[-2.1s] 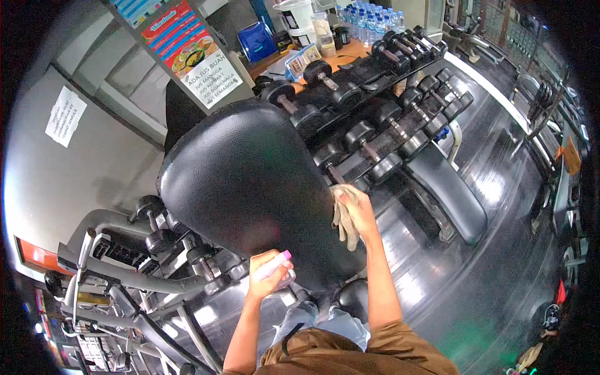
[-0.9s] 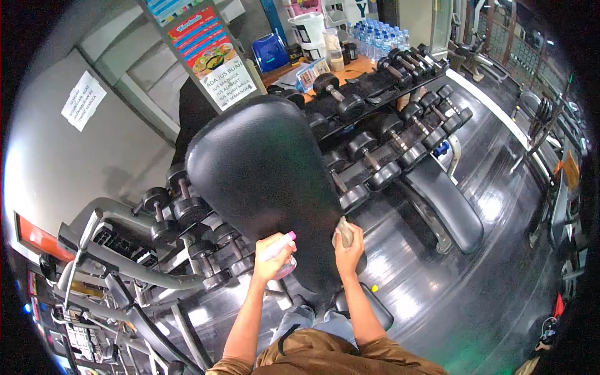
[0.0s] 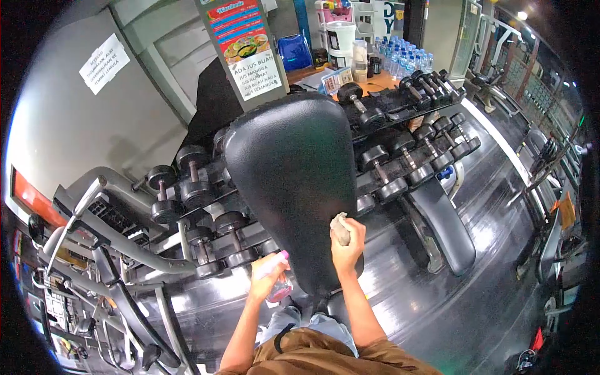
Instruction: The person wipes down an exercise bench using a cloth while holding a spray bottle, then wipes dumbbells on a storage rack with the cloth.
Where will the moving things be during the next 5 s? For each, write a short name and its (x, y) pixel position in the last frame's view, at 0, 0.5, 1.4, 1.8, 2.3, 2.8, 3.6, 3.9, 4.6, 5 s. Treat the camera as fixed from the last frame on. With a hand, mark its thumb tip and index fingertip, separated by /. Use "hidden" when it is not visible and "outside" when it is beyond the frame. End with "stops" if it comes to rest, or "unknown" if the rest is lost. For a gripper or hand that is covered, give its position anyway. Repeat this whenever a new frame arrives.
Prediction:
beige cloth: (340, 230) (338, 221) (328, 247) (310, 257) (303, 255) (291, 247) (286, 263) (270, 248) (276, 257) (273, 251)
spray bottle with pink nozzle: (277, 274) (271, 275) (269, 280) (269, 282) (262, 285) (251, 285) (232, 280) (233, 278) (225, 273) (227, 272)
left hand: (284, 263)/(285, 265) (278, 266)/(280, 267) (279, 269)/(281, 272) (278, 274)/(280, 275) (269, 275)/(272, 276) (258, 275)/(261, 275) (240, 271)/(242, 271) (242, 270)/(245, 271) (233, 267)/(235, 267) (235, 266)/(238, 266)
right hand: (334, 229)/(342, 222) (330, 223)/(338, 215) (323, 246)/(328, 237) (308, 258)/(310, 249) (299, 256)/(300, 248) (286, 245)/(289, 237) (286, 260)/(282, 252) (270, 245)/(267, 237) (283, 259)/(275, 247) (278, 251)/(271, 240)

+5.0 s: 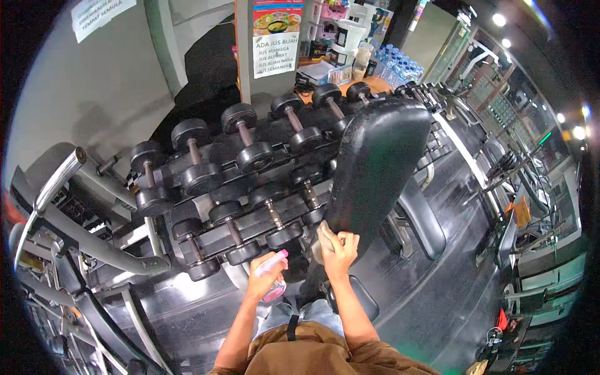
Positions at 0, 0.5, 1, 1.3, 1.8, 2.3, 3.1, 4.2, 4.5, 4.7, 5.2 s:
beige cloth: (322, 242) (323, 252) (341, 256) (341, 254) (352, 248) (360, 240) (363, 247) (371, 241) (382, 228) (371, 241) (378, 236)
spray bottle with pink nozzle: (273, 272) (280, 273) (298, 276) (311, 281) (315, 292) (319, 292) (327, 285) (345, 253) (345, 247) stops
left hand: (283, 263)/(286, 263) (291, 265)/(293, 265) (311, 268)/(312, 268) (324, 272)/(324, 274) (323, 282)/(324, 283) (328, 284)/(327, 284) (334, 276)/(335, 276) (353, 246)/(354, 247) stops
right hand: (325, 242)/(324, 230) (328, 250)/(326, 242) (343, 254)/(345, 244) (342, 257)/(344, 248) (349, 250)/(355, 242) (356, 240)/(363, 232) (364, 242)/(368, 235) (374, 234)/(378, 227) (383, 222)/(388, 215) (379, 228)/(381, 224) (378, 216)/(373, 215)

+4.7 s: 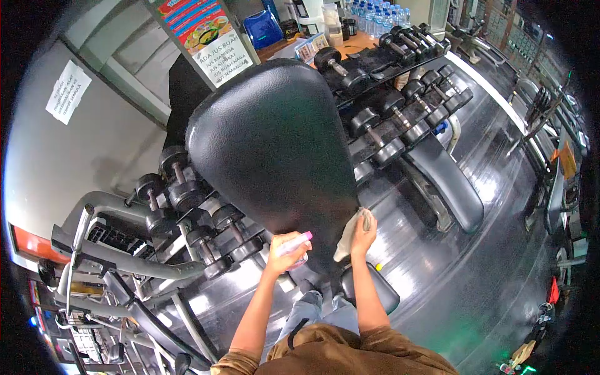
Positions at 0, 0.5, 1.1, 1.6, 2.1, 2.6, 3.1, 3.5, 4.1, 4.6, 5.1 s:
beige cloth: (352, 232) (366, 223) (368, 223) (361, 232) (353, 236) (349, 241) (340, 238) (341, 246) (323, 250) (313, 257) (301, 261)
spray bottle with pink nozzle: (294, 248) (292, 248) (292, 249) (295, 248) (296, 246) (297, 246) (304, 267) (288, 275) (286, 282) (278, 288) (271, 290)
left hand: (309, 245)/(308, 246) (305, 244)/(306, 247) (302, 245)/(304, 246) (306, 244)/(307, 247) (307, 245)/(307, 244) (311, 242)/(310, 243) (317, 257)/(311, 261) (300, 263)/(298, 265) (296, 271)/(294, 274) (288, 277)/(287, 282) (279, 278)/(279, 280)
right hand: (361, 215)/(365, 209) (362, 200)/(359, 198) (362, 204)/(362, 206) (366, 216)/(368, 215) (357, 227)/(361, 223) (353, 230)/(356, 227) (340, 229)/(346, 224) (346, 233)/(351, 232) (326, 240)/(333, 235) (314, 248)/(320, 243) (299, 254)/(305, 250)

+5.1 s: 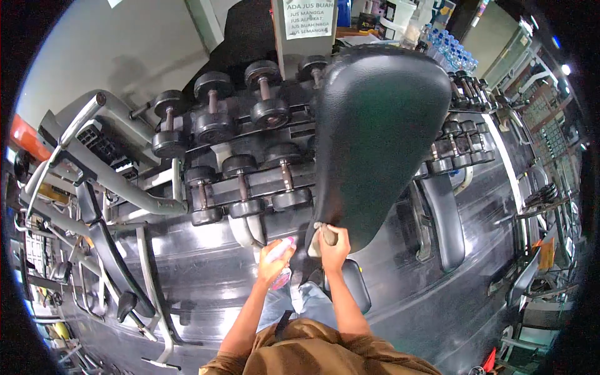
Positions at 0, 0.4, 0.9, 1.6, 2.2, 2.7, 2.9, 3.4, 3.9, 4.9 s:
beige cloth: (322, 238) (320, 241) (312, 242) (302, 239) (302, 240) (309, 257) (326, 245) (336, 250) (330, 252) (337, 251)
spray bottle with pink nozzle: (279, 259) (271, 259) (268, 254) (252, 248) (255, 256) (272, 260) (284, 265) (301, 265) (293, 285) (305, 284)
left hand: (294, 248)/(291, 251) (284, 249)/(283, 250) (281, 245)/(280, 246) (266, 241)/(263, 245) (268, 248)/(265, 253) (286, 251)/(283, 255) (296, 255)/(293, 261) (308, 254)/(304, 262) (300, 277)/(298, 280) (314, 275)/(311, 279)
right hand: (322, 231)/(330, 229) (317, 241)/(321, 235) (308, 239)/(314, 237) (309, 231)/(315, 228) (308, 234)/(313, 231) (316, 255)/(316, 247) (326, 246)/(329, 237) (334, 251)/(339, 243) (332, 250)/(334, 243) (339, 248)/(343, 241)

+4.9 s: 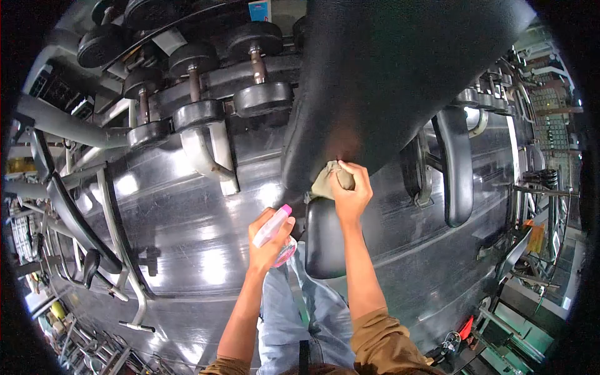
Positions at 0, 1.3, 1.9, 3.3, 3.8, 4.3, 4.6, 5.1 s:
beige cloth: (332, 179) (362, 163) (368, 168) (404, 148) (395, 158) (389, 166) (380, 171) (374, 172)
spray bottle with pink nozzle: (276, 233) (327, 170) (333, 166) (341, 165) (339, 165) (339, 165) (334, 166) (333, 166)
left hand: (292, 219)/(287, 225) (350, 168)/(343, 171) (354, 167)/(348, 169) (358, 161)/(340, 168) (355, 161)/(339, 168) (358, 163)/(340, 171) (354, 167)/(337, 170) (353, 167)/(347, 169)
right hand: (335, 174)/(342, 163) (358, 161)/(374, 151) (369, 164)/(383, 157) (406, 135)/(402, 132) (400, 146)/(398, 145) (394, 158)/(395, 157) (388, 163)/(386, 163) (384, 165)/(386, 167)

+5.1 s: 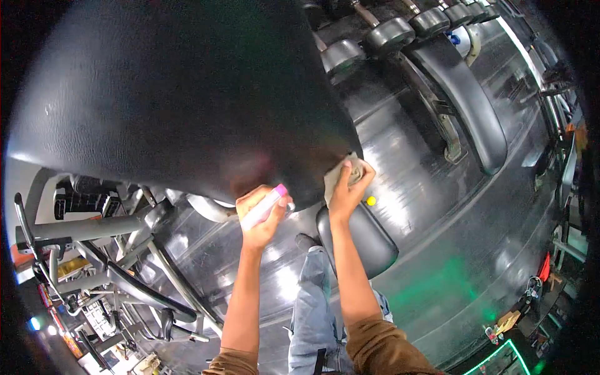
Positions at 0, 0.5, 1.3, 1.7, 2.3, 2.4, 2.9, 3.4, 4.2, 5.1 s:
beige cloth: (342, 175) (318, 187) (296, 214) (279, 222) (273, 221) (256, 219) (241, 217) (243, 217) (262, 218) (286, 219)
spray bottle with pink nozzle: (266, 206) (256, 232) (250, 234) (241, 246) (235, 249) (234, 247) (222, 252) (210, 250) (216, 245) (238, 250)
left hand: (287, 198)/(287, 200) (270, 226)/(273, 228) (262, 225)/(261, 232) (249, 236)/(252, 241) (243, 240)/(245, 241) (240, 241)/(242, 241) (226, 242)/(230, 243) (213, 240)/(217, 242) (219, 235)/(224, 237) (244, 241)/(247, 241)
right hand: (350, 163)/(357, 162) (325, 172)/(335, 170) (303, 196)/(313, 193) (285, 208)/(297, 203) (270, 218)/(267, 212) (257, 216)/(252, 209) (244, 207)/(245, 203) (246, 203)/(258, 213) (261, 210)/(273, 218) (289, 214)/(301, 212)

